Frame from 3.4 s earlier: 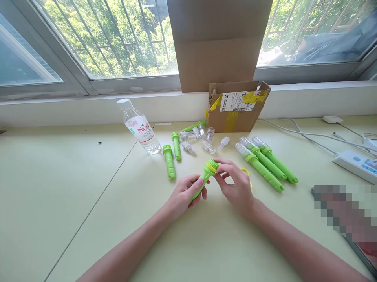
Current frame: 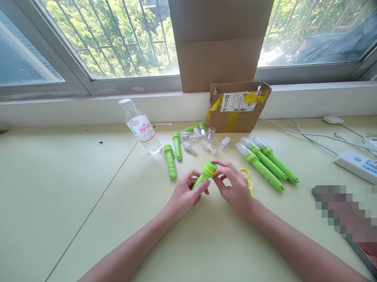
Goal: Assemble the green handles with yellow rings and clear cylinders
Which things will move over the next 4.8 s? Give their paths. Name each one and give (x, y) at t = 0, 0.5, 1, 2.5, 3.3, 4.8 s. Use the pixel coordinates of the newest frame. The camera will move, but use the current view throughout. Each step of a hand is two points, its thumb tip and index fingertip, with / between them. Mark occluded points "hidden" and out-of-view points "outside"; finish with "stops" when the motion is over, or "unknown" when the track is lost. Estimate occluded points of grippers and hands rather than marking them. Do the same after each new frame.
left hand: (211, 181)/(205, 183) (207, 176)/(209, 192) (211, 182)/(203, 185) (212, 186)/(202, 185) (211, 182)/(211, 184) (210, 181)/(204, 185)

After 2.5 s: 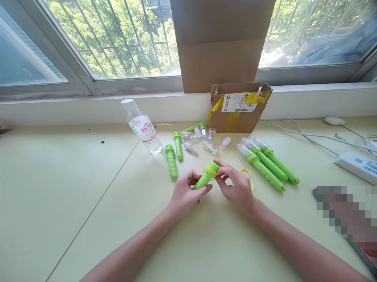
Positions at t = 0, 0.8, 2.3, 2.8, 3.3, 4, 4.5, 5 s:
left hand: (213, 186)/(203, 185) (212, 182)/(212, 184) (211, 181)/(205, 185) (210, 178)/(211, 187) (214, 183)/(202, 185) (209, 178)/(210, 186) (209, 177)/(208, 186) (213, 183)/(204, 183)

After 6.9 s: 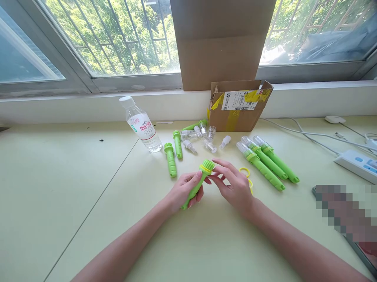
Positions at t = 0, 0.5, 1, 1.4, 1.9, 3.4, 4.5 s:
small white translucent insert: (225, 142) (225, 142) (225, 142) (225, 142) (223, 143) (221, 147) (213, 156)
right hand: (213, 174)/(212, 173) (210, 176)/(209, 169) (211, 174)/(209, 161) (220, 159)/(220, 145) (222, 150)/(220, 143) (225, 150)/(219, 150) (212, 152)/(211, 150)

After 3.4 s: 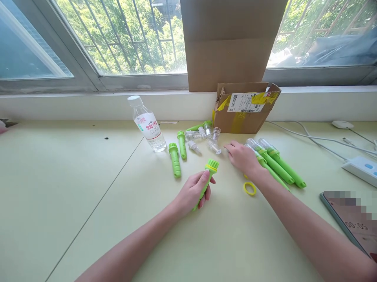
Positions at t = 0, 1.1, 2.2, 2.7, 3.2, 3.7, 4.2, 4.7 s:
yellow ring: (211, 168) (214, 172) (213, 174) (213, 174) (213, 174) (212, 174) (212, 174) (215, 175)
small white translucent insert: (226, 149) (221, 158) (221, 158) (221, 156) (220, 157) (219, 156) (219, 157) (223, 158)
clear plastic cylinder: (215, 147) (215, 147) (215, 147) (215, 147) (215, 147) (214, 148) (226, 143) (232, 147)
left hand: (209, 170)/(214, 184) (215, 177)/(214, 187) (217, 182)/(212, 191) stops
right hand: (231, 152)/(224, 151) (220, 153)/(218, 151) (223, 151)/(218, 152) (227, 145)/(219, 154) (220, 160)/(217, 154) (217, 161)/(214, 156) (228, 145)/(231, 144) (238, 135)/(233, 141)

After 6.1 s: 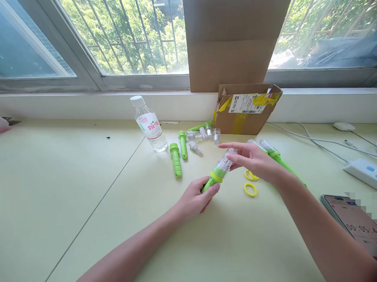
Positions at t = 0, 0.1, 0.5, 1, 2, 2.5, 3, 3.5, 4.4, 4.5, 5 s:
green plastic handle: (209, 186) (210, 186) (210, 186) (212, 187) (211, 188) (209, 187) (211, 187) (209, 204) (215, 217) (215, 214) (215, 218)
yellow ring: (216, 177) (217, 177) (218, 178) (220, 181) (219, 180) (217, 177) (218, 180) (221, 186) (230, 193) stops
small white translucent insert: (224, 163) (225, 163) (226, 165) (229, 169) (228, 168) (225, 163) (227, 168) (231, 170) (240, 177) stops
clear plastic cylinder: (227, 161) (227, 161) (229, 162) (233, 165) (231, 167) (227, 162) (230, 167) (237, 168) (246, 174) (244, 174) (248, 173)
left hand: (221, 185)/(216, 196) (221, 185)/(216, 196) (222, 186)/(217, 197) (223, 190)/(214, 200) (224, 188)/(216, 199) (221, 185)/(217, 195) (222, 187)/(218, 198) (226, 196)/(215, 211) (235, 209)/(220, 219) stops
right hand: (224, 156)/(216, 148) (226, 157)/(218, 152) (221, 158)/(220, 155) (231, 157)/(229, 162) (230, 152)/(237, 167) (232, 153)/(229, 153) (230, 161)/(231, 162) (235, 150)/(231, 156) (238, 146)/(246, 162) (236, 148)/(248, 165) (238, 147)/(248, 165)

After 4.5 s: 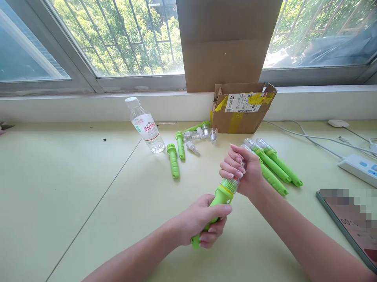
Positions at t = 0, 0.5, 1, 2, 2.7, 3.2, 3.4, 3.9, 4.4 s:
green plastic handle: (212, 214) (212, 217) (213, 200) (212, 202) (210, 196) (214, 217) (213, 204) (211, 212) (211, 200)
yellow ring: (226, 191) (225, 191) (221, 189) (221, 189) (219, 186) (226, 198) (222, 192) (222, 192) (218, 190)
left hand: (232, 210)/(216, 220) (233, 210)/(216, 220) (215, 205)/(210, 207) (222, 206)/(211, 209) (210, 201)/(206, 202) (237, 221)/(212, 228) (223, 211)/(211, 213) (229, 218)/(212, 219) (216, 209)/(206, 206)
right hand: (231, 147)/(243, 164) (233, 147)/(243, 164) (227, 152)/(236, 166) (227, 152)/(236, 165) (226, 153)/(236, 166) (231, 154)/(248, 172) (231, 153)/(245, 170) (231, 150)/(240, 167) (229, 154)/(244, 172)

